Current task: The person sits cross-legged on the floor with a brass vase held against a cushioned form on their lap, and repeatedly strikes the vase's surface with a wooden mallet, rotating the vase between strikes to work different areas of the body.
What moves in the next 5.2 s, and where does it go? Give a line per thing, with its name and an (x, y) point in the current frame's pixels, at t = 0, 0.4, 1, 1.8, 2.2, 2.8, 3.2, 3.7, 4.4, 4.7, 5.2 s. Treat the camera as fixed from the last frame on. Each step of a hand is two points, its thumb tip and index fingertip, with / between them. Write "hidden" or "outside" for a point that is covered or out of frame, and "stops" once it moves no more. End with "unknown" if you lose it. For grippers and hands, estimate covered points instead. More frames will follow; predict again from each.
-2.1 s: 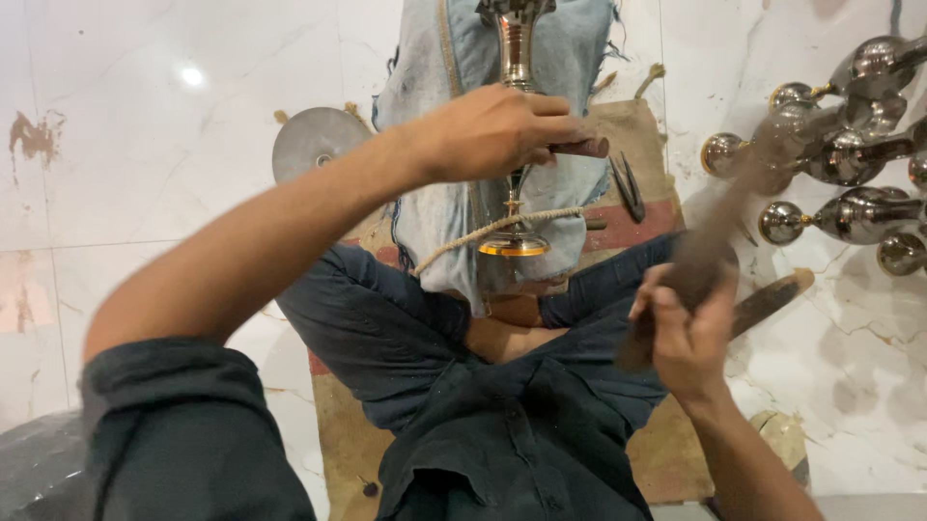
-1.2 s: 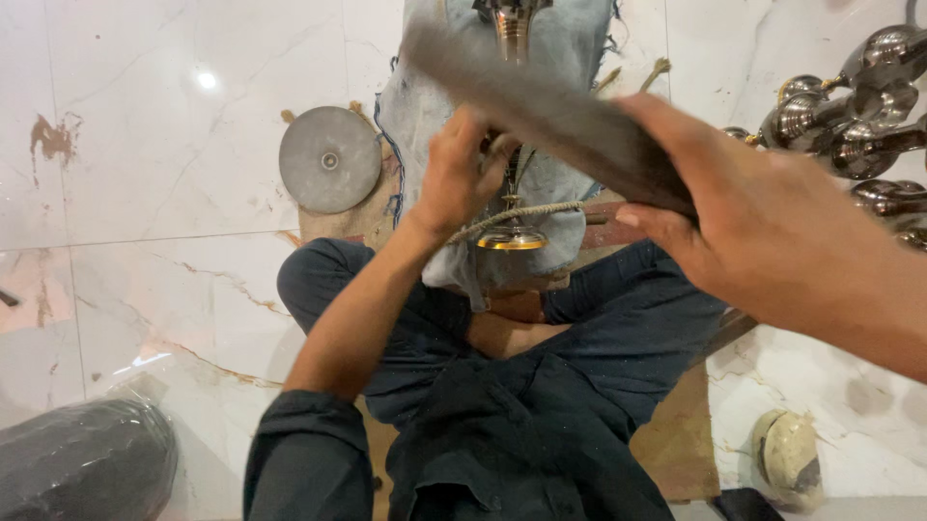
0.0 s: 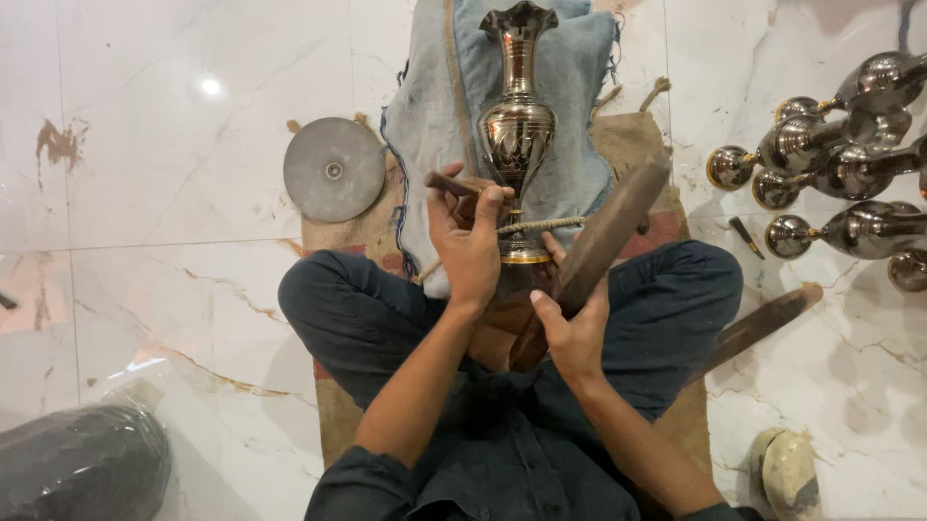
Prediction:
long wooden mallet stick: (594, 258) (771, 260) (707, 244) (739, 158) (642, 158) (623, 139) (717, 162) (701, 230) (722, 186) (657, 216) (678, 162)
small metal chisel: (463, 188) (491, 123) (586, 156) (539, 134) (476, 143) (500, 147) (562, 132) (452, 42) (505, 110) (577, 125) (558, 124)
left hand: (491, 189)/(461, 163) (527, 157)/(513, 108) (559, 175)/(607, 142) (536, 161)/(544, 123) (513, 146)/(480, 119) (519, 152)/(509, 137) (551, 162)/(576, 116) (501, 77)/(485, 23) (535, 145)/(530, 87) (560, 156)/(603, 105) (546, 153)/(573, 112)
right hand: (539, 291)/(581, 233) (648, 266)/(679, 249) (659, 254)/(724, 228) (690, 221)/(752, 129) (726, 225)/(671, 143) (683, 176)/(596, 96) (707, 209)/(743, 147) (614, 282)/(667, 238) (625, 249)/(706, 187) (658, 254)/(691, 188) (690, 201)/(759, 127)

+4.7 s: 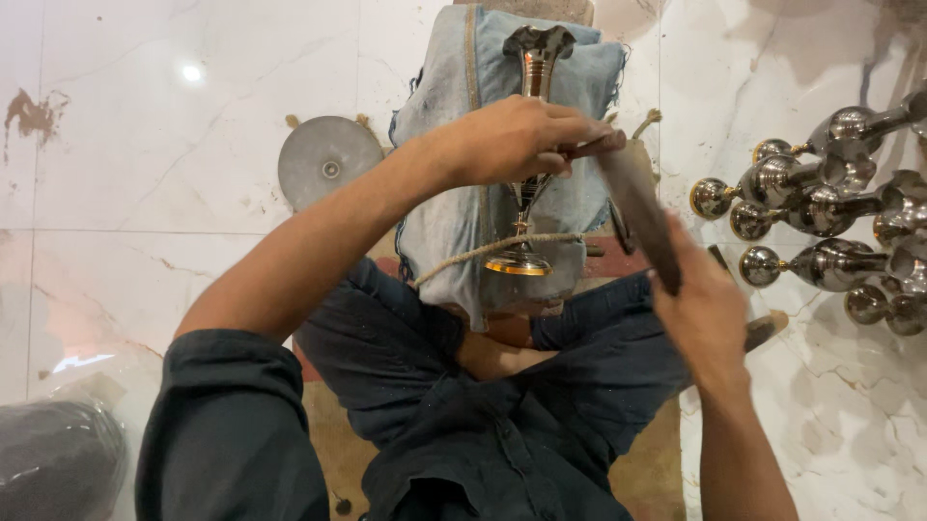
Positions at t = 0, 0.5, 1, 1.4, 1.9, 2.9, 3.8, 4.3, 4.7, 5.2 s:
long wooden mallet stick: (652, 239) (683, 189) (686, 100) (633, 137) (578, 130) (669, 207) (776, 172) (658, 66) (563, 137) (456, 57)
small metal chisel: (588, 146) (572, 143) (514, 134) (484, 150) (489, 156) (585, 156) (590, 136) (508, 122) (481, 163) (479, 149)
left hand: (569, 174)/(614, 129) (558, 170)/(587, 134) (536, 156)/(527, 128) (522, 153)/(492, 135) (521, 153)/(504, 144) (566, 180)/(599, 146) (568, 161)/(608, 125) (534, 144)/(520, 110) (512, 150)/(494, 135) (514, 141)/(491, 138)
right hand: (650, 275)/(686, 215) (690, 226)/(762, 163) (744, 210)/(685, 103) (748, 188)/(659, 106) (706, 154)/(578, 108) (681, 257)/(739, 199) (704, 223)/(769, 181) (715, 137)/(663, 12) (716, 166)/(559, 119) (622, 100)/(496, 5)

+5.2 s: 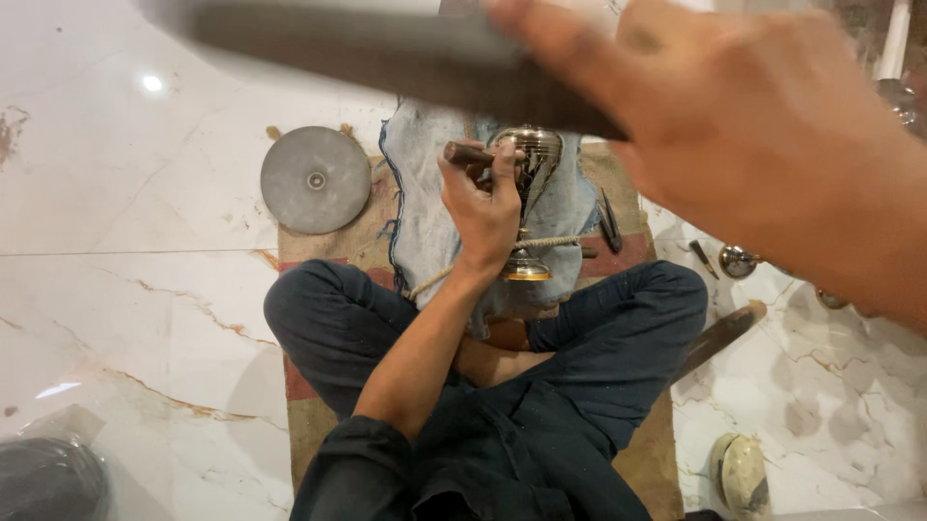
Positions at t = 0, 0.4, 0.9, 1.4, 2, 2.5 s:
long wooden mallet stick: (471, 69) (557, 73) (656, 109) (724, 147) (649, 225) (730, 231)
small metal chisel: (475, 156) (502, 134) (553, 128) (464, 106) (528, 135) (594, 152)
left hand: (509, 147)/(487, 145) (530, 142)/(515, 131) (559, 149)/(565, 120) (494, 112)/(477, 79) (553, 159)/(553, 105) (572, 173)/(616, 134)
right hand: (632, 108)/(515, 19) (656, 144)/(587, 11) (715, 156)/(678, 59) (687, 205)/(757, 128) (592, 274)/(639, 225) (664, 250)/(706, 233)

